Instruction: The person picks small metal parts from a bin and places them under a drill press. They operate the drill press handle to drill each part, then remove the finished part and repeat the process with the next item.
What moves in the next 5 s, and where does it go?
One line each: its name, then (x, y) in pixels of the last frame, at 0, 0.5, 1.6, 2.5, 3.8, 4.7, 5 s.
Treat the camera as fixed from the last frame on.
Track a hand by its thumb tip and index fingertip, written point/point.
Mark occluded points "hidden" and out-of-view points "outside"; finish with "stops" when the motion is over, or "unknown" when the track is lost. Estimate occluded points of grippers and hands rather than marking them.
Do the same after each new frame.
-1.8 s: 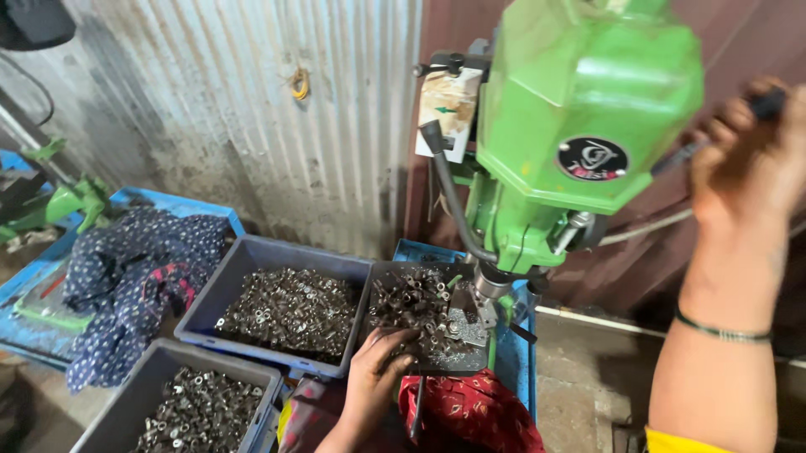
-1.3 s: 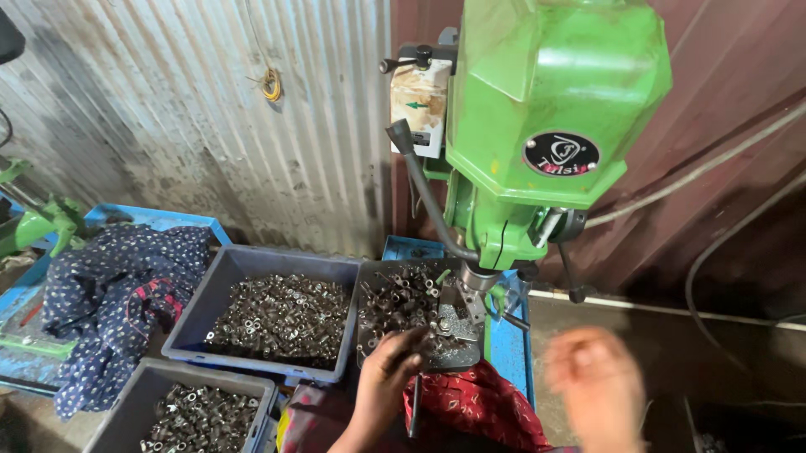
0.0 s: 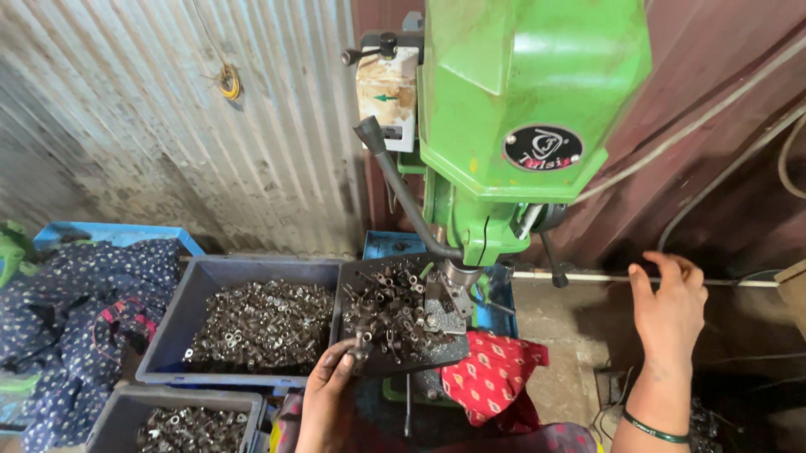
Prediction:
drill press feed handle with black knob: (547, 234) (604, 107) (621, 265) (655, 159) (646, 201) (648, 166) (645, 166)
small metal ring part: (363, 341) (408, 321) (431, 300) hidden hidden hidden hidden
small metal ring part: hidden hidden hidden hidden hidden (412, 306) (433, 296)
left hand: (350, 358)/(355, 342) (409, 334)/(400, 318) (431, 305)/(431, 294) (425, 307)/(421, 295) (432, 303)/(426, 289) (421, 305)/(412, 293) (443, 302)/(433, 287)
right hand: (634, 266)/(646, 254) outside/(597, 2) (730, 334)/(693, 337) outside/(743, 146) (776, 197)/(733, 226) (764, 115)/(740, 161) (777, 124)/(732, 168)

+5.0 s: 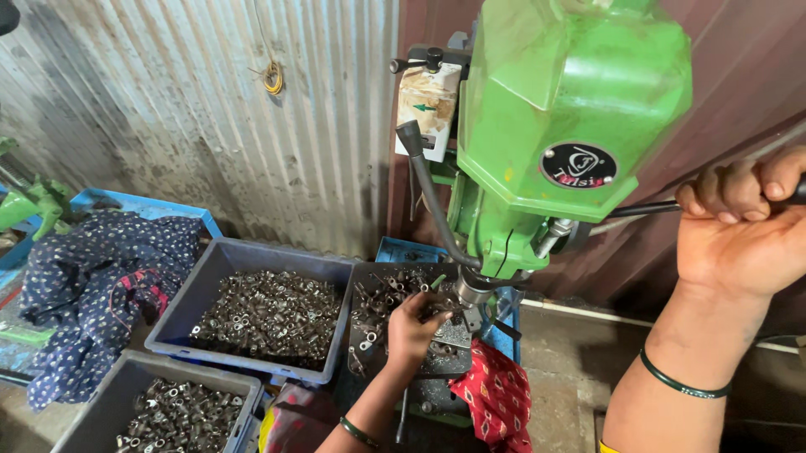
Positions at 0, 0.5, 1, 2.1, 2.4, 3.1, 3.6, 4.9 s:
drill press feed handle with black knob: (675, 205) (668, 246) (639, 297) (674, 194) (673, 195) (639, 303) (676, 205) (677, 215)
left hand: (451, 317)/(443, 300) (453, 318)/(442, 296) (408, 303)/(398, 274) (443, 322)/(440, 311) (448, 321)/(446, 309) (442, 319)/(441, 308) (372, 294)/(364, 273) (442, 332)/(436, 323)
right hand: outside/(765, 219) outside/(752, 293) (761, 388)/(708, 370) outside/(757, 199) outside/(760, 201) (751, 393)/(701, 378) (755, 188)/(747, 225) (776, 203)/(756, 247)

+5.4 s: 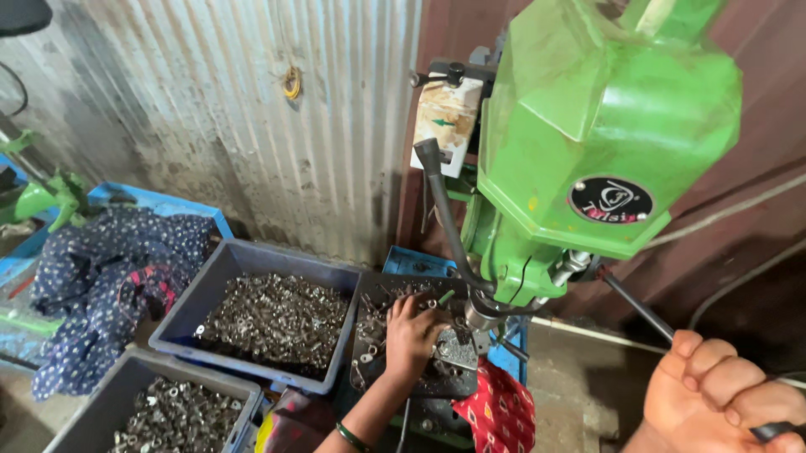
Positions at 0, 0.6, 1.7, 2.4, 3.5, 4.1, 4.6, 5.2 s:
drill press feed handle with black knob: (662, 327) (704, 264) (700, 259) (670, 322) (695, 234) (692, 266) (658, 332) (700, 233)
small metal ring part: hidden hidden hidden hidden (441, 330) (459, 327) hidden hidden
left hand: (448, 327)/(447, 316) (431, 312)/(419, 302) (454, 332)/(454, 317) (456, 334)/(454, 321) (453, 342)/(443, 329) (454, 340)/(441, 322) (418, 317)/(404, 290) (446, 322)/(446, 328)
right hand: (792, 435)/(731, 414) outside/(805, 300) outside/(788, 307) outside/(742, 398) outside/(781, 255) outside/(789, 314) (790, 439)/(729, 413) outside/(788, 247)

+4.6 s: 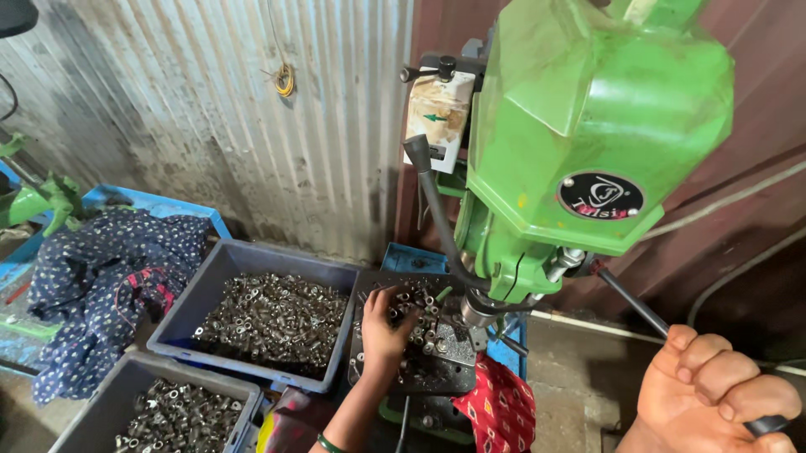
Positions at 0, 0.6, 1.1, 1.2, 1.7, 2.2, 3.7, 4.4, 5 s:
drill press feed handle with black knob: (657, 325) (699, 225) (696, 228) (696, 231) (660, 323) (697, 259) (696, 230) (672, 300) (682, 289)
left hand: (416, 314)/(402, 287) (445, 317)/(445, 324) (447, 333)/(448, 326) (452, 336)/(451, 323) (447, 332)/(451, 319) (447, 325)/(447, 316) (457, 332)/(444, 322) (455, 324)/(449, 316) (447, 318)/(445, 315)
right hand: (790, 429)/(728, 404) outside/(787, 237) outside/(779, 249) outside/(781, 252) (786, 427)/(721, 407) outside/(782, 302) outside/(788, 249) outside/(749, 373) outside/(758, 346)

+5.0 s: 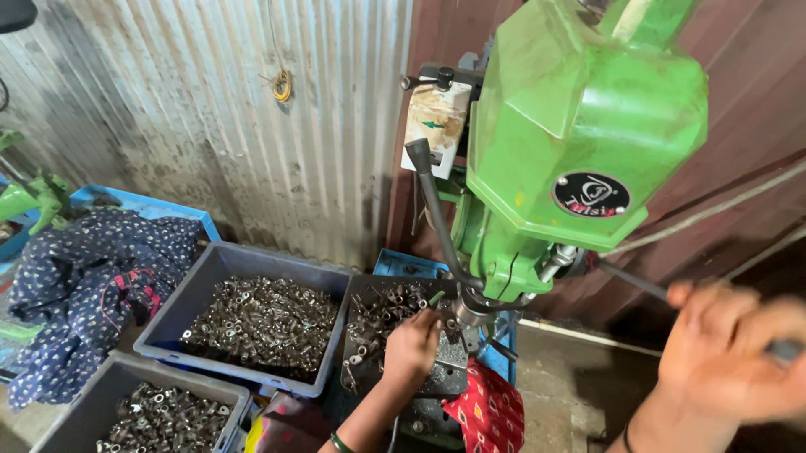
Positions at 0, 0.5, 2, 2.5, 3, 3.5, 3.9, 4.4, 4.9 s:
drill press feed handle with black knob: (665, 294) (684, 232) (572, 270) stops
left hand: (439, 324)/(437, 321) (433, 335)/(430, 321) (361, 311)/(353, 296) (364, 333)/(342, 307) (365, 341)/(345, 317) (368, 338)/(350, 317) stops
right hand: outside/(736, 350) outside/(756, 242) (714, 245)/(719, 198) (561, 404)/(577, 341) (560, 438)/(581, 379) (552, 434)/(580, 384) (553, 432)/(569, 377) (549, 438)/(571, 376) (561, 417)/(597, 369)

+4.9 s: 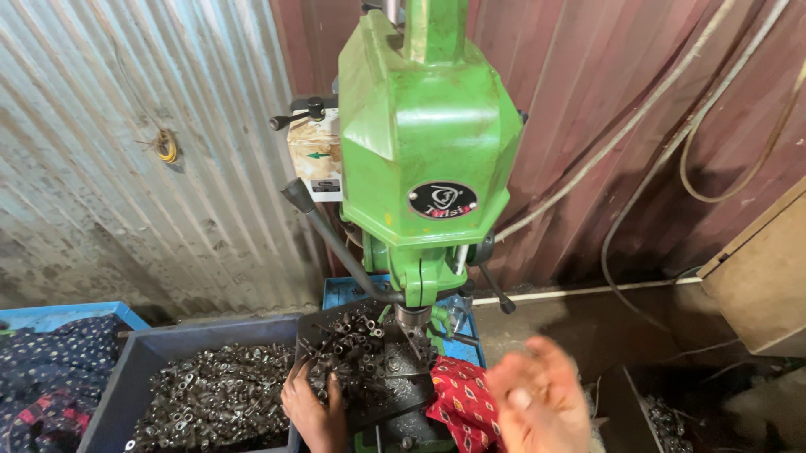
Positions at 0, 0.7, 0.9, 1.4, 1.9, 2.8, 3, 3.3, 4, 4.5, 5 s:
drill press feed handle with black knob: (485, 254) (537, 121) (563, 200) (565, 222) (564, 220) (560, 286) (561, 235) (553, 210) (555, 249) (550, 287) (553, 195)
left hand: (334, 376)/(308, 361) (323, 366)/(306, 351) (359, 358)/(339, 347) (397, 362)/(386, 344) (404, 348)/(392, 337) (393, 346)/(392, 337) (393, 337)/(389, 341) (383, 348)/(381, 347) (396, 349)/(387, 334) (390, 349)/(368, 327) (339, 347)/(329, 330)
right hand: (518, 388)/(535, 333) (583, 49)/(553, 58) (656, 151)/(642, 174) (672, 199)/(646, 220) (675, 197)/(642, 219) (679, 335)/(643, 336) (685, 229)/(637, 245) (670, 169)/(626, 219) (684, 256)/(626, 287) (659, 337)/(611, 340) (654, 158)/(621, 199)

